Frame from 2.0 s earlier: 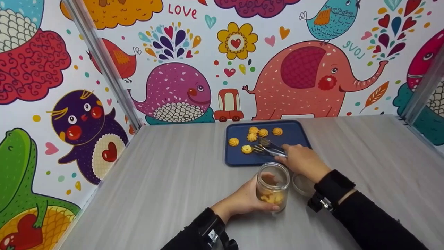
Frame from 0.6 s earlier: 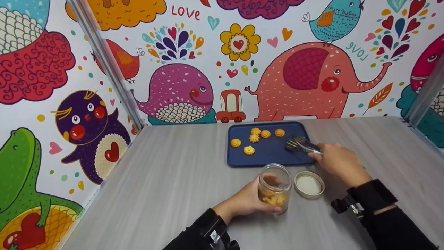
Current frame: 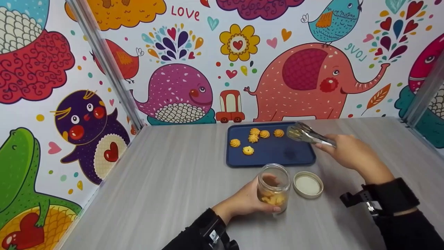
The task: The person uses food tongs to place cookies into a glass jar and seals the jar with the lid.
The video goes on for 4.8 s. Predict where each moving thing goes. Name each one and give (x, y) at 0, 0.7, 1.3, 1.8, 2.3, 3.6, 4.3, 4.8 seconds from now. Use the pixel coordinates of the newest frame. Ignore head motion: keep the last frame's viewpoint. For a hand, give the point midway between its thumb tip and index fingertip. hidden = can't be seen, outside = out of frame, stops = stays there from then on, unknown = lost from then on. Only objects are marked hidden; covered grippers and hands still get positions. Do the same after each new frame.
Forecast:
metal food tongs: (314, 137) (313, 138) (310, 162) (309, 170) (308, 171) (314, 136) (293, 130) (290, 132)
golden swirl cookie: (296, 133) (284, 132) (280, 162) (279, 171) (277, 174) hidden hidden hidden
right hand: (318, 147) (316, 149) (315, 170) (313, 180) (314, 181) (318, 147) (299, 136) (294, 139)

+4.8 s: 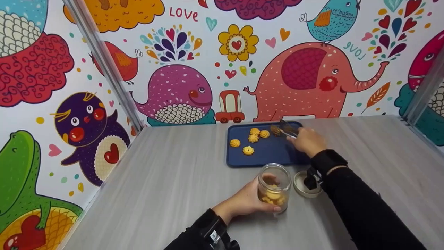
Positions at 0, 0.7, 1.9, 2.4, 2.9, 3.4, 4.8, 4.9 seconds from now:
metal food tongs: (290, 132) (291, 133) (297, 130) (297, 130) (303, 133) (308, 143) (306, 167) (306, 166)
golden swirl cookie: (278, 132) (279, 132) (282, 125) (277, 124) (278, 128) (279, 138) (277, 166) (277, 166)
right hand: (294, 139) (294, 143) (299, 136) (299, 137) (307, 142) (313, 152) (312, 175) (312, 175)

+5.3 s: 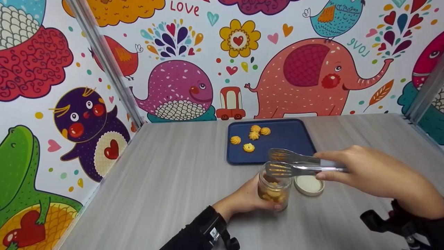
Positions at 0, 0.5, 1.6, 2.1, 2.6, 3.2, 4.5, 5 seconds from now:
metal food tongs: (307, 165) (307, 165) (308, 140) (296, 141) (280, 132) (277, 133) (298, 147) (303, 151)
golden swirl cookie: (265, 131) (265, 131) (265, 131) (265, 131) (265, 131) (266, 130) (286, 144) (290, 147)
right hand: (314, 174) (313, 175) (314, 149) (301, 147) (286, 139) (282, 140) (305, 154) (311, 159)

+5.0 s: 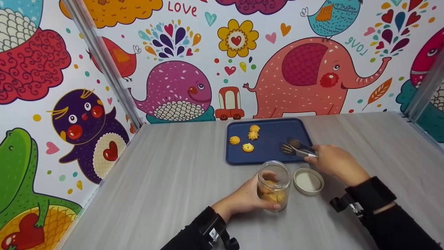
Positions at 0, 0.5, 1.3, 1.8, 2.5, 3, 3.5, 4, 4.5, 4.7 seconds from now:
metal food tongs: (302, 150) (306, 145) (313, 137) (311, 159) (308, 168) (308, 168) (307, 167) (307, 168) (308, 159) (307, 149)
golden swirl cookie: (289, 147) (290, 142) (286, 131) (280, 156) (278, 168) (279, 167) (278, 166) (272, 183) stops
right hand: (310, 158) (312, 153) (319, 148) (316, 169) (314, 177) (315, 175) (314, 176) (314, 176) (315, 167) (313, 157)

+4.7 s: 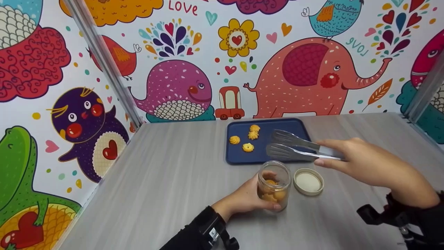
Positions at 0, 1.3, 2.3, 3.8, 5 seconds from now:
metal food tongs: (307, 149) (270, 144) (262, 148) (278, 144) (313, 134)
golden swirl cookie: (248, 147) (248, 147) (247, 146) (260, 143) (279, 129)
right hand: (313, 158) (275, 150) (266, 154) (285, 151) (322, 146)

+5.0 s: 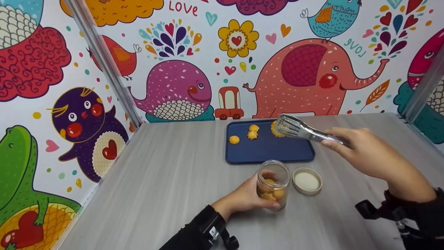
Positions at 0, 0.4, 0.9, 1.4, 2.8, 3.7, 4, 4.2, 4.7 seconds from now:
metal food tongs: (312, 133) (311, 148) (308, 164) (307, 166) (308, 135) (274, 134) (269, 134) (267, 135) (263, 136)
golden swirl cookie: (278, 128) (276, 147) (274, 167) (274, 170) hidden hidden hidden hidden hidden
right hand: (321, 146) (320, 158) (314, 172) (313, 176) (314, 147) (283, 141) (276, 143) (272, 144) (268, 144)

